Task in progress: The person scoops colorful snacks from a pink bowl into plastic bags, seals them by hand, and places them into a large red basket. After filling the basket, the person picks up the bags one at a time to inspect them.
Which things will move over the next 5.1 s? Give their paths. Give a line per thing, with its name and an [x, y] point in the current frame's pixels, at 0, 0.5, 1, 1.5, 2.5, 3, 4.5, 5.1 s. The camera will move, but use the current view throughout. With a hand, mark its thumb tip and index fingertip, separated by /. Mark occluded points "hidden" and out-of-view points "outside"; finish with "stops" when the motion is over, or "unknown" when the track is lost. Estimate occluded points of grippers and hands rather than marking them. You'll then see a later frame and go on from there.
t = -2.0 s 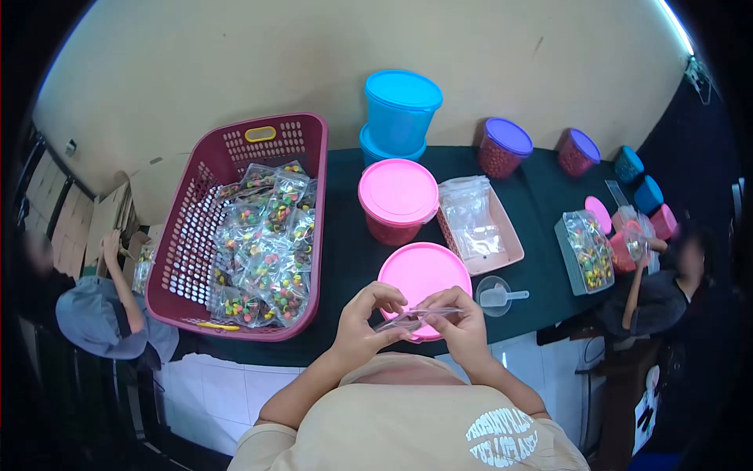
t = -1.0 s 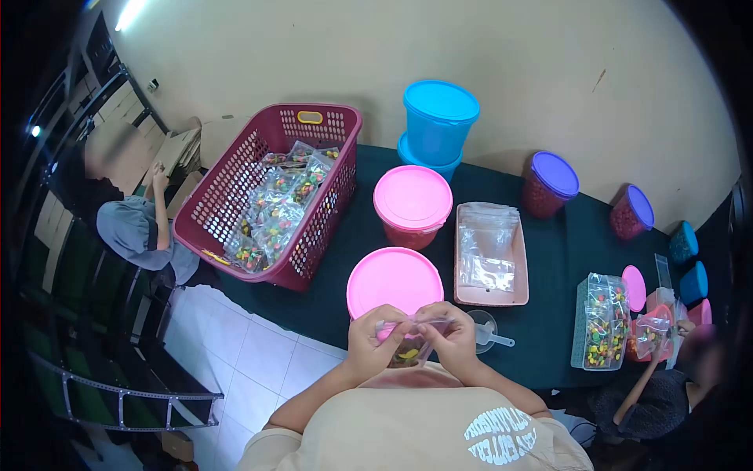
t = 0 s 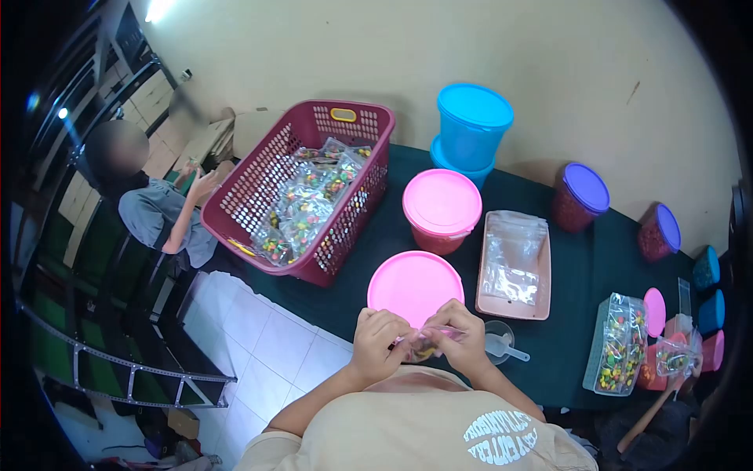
clear zip bag of colorful snacks: [422, 344] [398, 351] [263, 229] [279, 160] [286, 162] [289, 156] [294, 155] [299, 151]
left hand: [414, 335]/[408, 335] [378, 335]/[378, 334] [275, 248]/[273, 221] [267, 147]/[278, 149] [261, 141]/[273, 145] [286, 165]/[293, 165] [288, 165]/[290, 176] [287, 162]/[293, 172]
right hand: [426, 334]/[426, 327] [424, 326]/[429, 325] [262, 253]/[267, 244] [283, 149]/[289, 145] [290, 164]/[293, 165] [289, 154]/[298, 154] [300, 153]/[300, 166] [295, 157]/[300, 167]

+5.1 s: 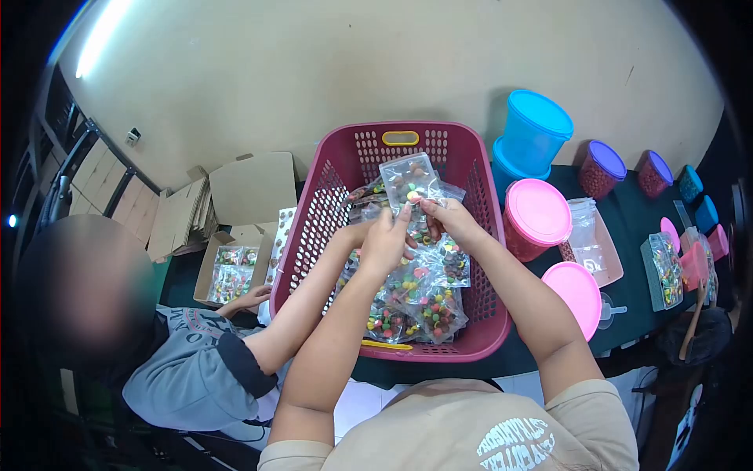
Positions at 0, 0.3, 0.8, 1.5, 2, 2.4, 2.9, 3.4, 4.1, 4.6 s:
clear zip bag of colorful snacks: [414, 193] [419, 170] [414, 170] [443, 231] [460, 259] hidden hidden hidden hidden hidden
clear zip bag for snacks: hidden hidden hidden hidden hidden [633, 240] [592, 243] [610, 241] [662, 284] [667, 297]
left hand: [406, 211]/[404, 224] [415, 222]/[396, 213] [408, 208]/[397, 199] [437, 255]/[430, 226] [426, 245]/[422, 235] [482, 291]/[478, 281] [622, 313]/[621, 311] [624, 311]/[623, 306] [639, 292]/[639, 276] [646, 328]/[656, 274]
right hand: [419, 203]/[416, 215] [426, 197]/[421, 202] [424, 199]/[421, 202] [431, 204]/[454, 185] [471, 290]/[473, 269] [606, 319]/[603, 309] [578, 268]/[583, 246] [616, 243]/[613, 247] [654, 288]/[647, 292] [649, 301]/[647, 307]

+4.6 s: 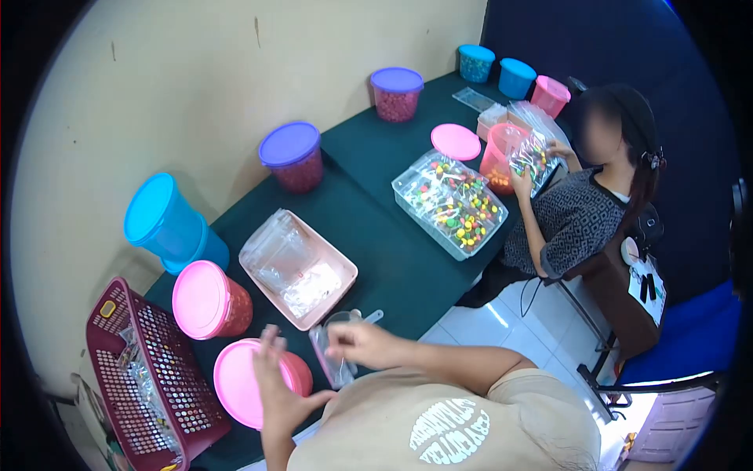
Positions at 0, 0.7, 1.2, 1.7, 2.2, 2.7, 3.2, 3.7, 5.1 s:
clear zip bag for snacks: [333, 353] [286, 424] [249, 454] [199, 457] [190, 448] [197, 445] [210, 419] [221, 421] [237, 422]
round pink lid: [251, 383] [251, 383] [251, 383] [256, 382] [226, 383] [199, 293] stops
clear plastic scoop: [365, 321] [365, 321] [365, 321] [365, 321] [365, 321] [365, 321] [365, 321] [359, 328] [273, 389]
left hand: [337, 394]/[280, 339] [325, 413]/[278, 383] [287, 428]/[250, 420] [226, 441]/[204, 433] [223, 437]/[201, 424] [232, 439]/[212, 421] [239, 415]/[222, 397] [242, 411]/[224, 398] [259, 411]/[235, 398]
right hand: [327, 355]/[339, 354] [301, 408]/[298, 405] [264, 428]/[272, 426] [282, 422]/[274, 412] [241, 424]/[239, 418] [199, 336]/[196, 327] [363, 330]/[380, 306] [364, 324]/[367, 320] [284, 371]/[289, 369]

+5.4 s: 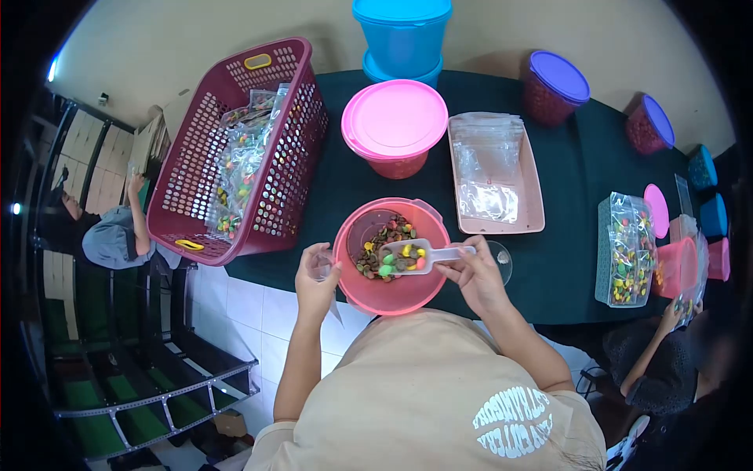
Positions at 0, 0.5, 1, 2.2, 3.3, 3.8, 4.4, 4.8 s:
clear zip bag for snacks: [324, 272] [330, 281] [342, 269] [350, 294] [368, 327] [321, 283] [301, 256] [294, 257]
clear plastic scoop: [419, 256] [441, 253] [435, 253] [376, 272] [395, 302] [500, 272] stops
left hand: [343, 267]/[330, 246] [348, 273]/[334, 254] [361, 280]/[337, 238] [384, 309]/[403, 264] [405, 324]/[424, 280] [343, 275]/[340, 249] [319, 264]/[319, 238] [305, 272]/[310, 245]
right hand: [461, 251]/[463, 248] [482, 242]/[489, 238] [484, 240]/[491, 238] [406, 238]/[408, 221] [438, 288]/[432, 290] [526, 260]/[528, 257] [502, 218]/[510, 203] [393, 173]/[393, 158]

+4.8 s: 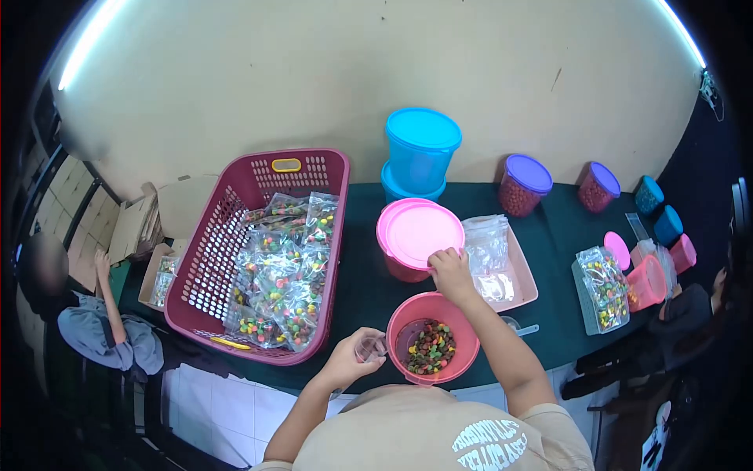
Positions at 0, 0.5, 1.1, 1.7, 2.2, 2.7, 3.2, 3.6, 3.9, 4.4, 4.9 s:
clear zip bag for snacks: [368, 351] [362, 342] [373, 338] [444, 355] [474, 330] [486, 369] [425, 373] [380, 392] [380, 387] [374, 349] [415, 349]
round pink lid: [424, 235] [433, 324] [436, 333] [437, 330] [437, 330] [437, 330] [440, 334] [443, 283] [419, 230] stops
pink snack bowl: [432, 338] [432, 338] [432, 338] [432, 338] [432, 338] [432, 338] [432, 338] [432, 338] [432, 338] [432, 338] [457, 343]
left hand: [382, 362]/[382, 338] [375, 355]/[376, 328] [387, 353]/[384, 319] [443, 359]/[448, 332] [472, 362]/[462, 342] [497, 389]/[483, 328] [454, 372]/[421, 344] [407, 386]/[374, 364] [404, 388]/[380, 361] [396, 355]/[373, 338] [432, 350]/[413, 328]
right hand: [430, 274]/[430, 262] [437, 374]/[439, 368] [441, 382]/[446, 375] [457, 360]/[450, 330] [497, 305]/[492, 302] [490, 361]/[486, 348] [476, 364]/[470, 354] [475, 321]/[474, 317] [439, 261]/[438, 256] [518, 341]/[526, 326] [532, 339]/[536, 333]

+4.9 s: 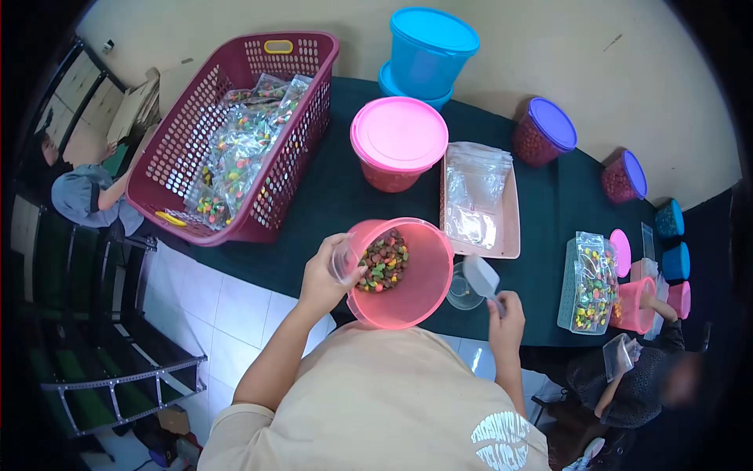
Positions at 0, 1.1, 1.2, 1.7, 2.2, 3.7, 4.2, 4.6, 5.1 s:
clear zip bag for snacks: [344, 263] [315, 272] [312, 267] [326, 276] [346, 309] [287, 285] [309, 266] [358, 241] [363, 251]
clear plastic scoop: [485, 283] [412, 272] [415, 271] [393, 281] [370, 290] [466, 288] [476, 289] [445, 267] [396, 271]
pink snack bowl: [398, 272] [381, 267] [377, 263] [373, 257] [373, 257] [373, 257] [373, 257] [413, 255] [421, 267]
left hand: [362, 270]/[348, 237] [336, 278]/[315, 250] [331, 274]/[313, 248] [349, 295]/[342, 252] [366, 329]/[405, 294] [299, 281]/[285, 254] [326, 255]/[316, 237] [376, 254]/[366, 219] [383, 264]/[370, 229]
right hand: [489, 303]/[496, 299] [441, 278]/[431, 279] [442, 277]/[434, 279] [419, 282]/[419, 280] [398, 299]/[395, 285] [451, 235]/[457, 224] [484, 295]/[495, 290] [466, 278]/[470, 277] [408, 271]/[410, 274]

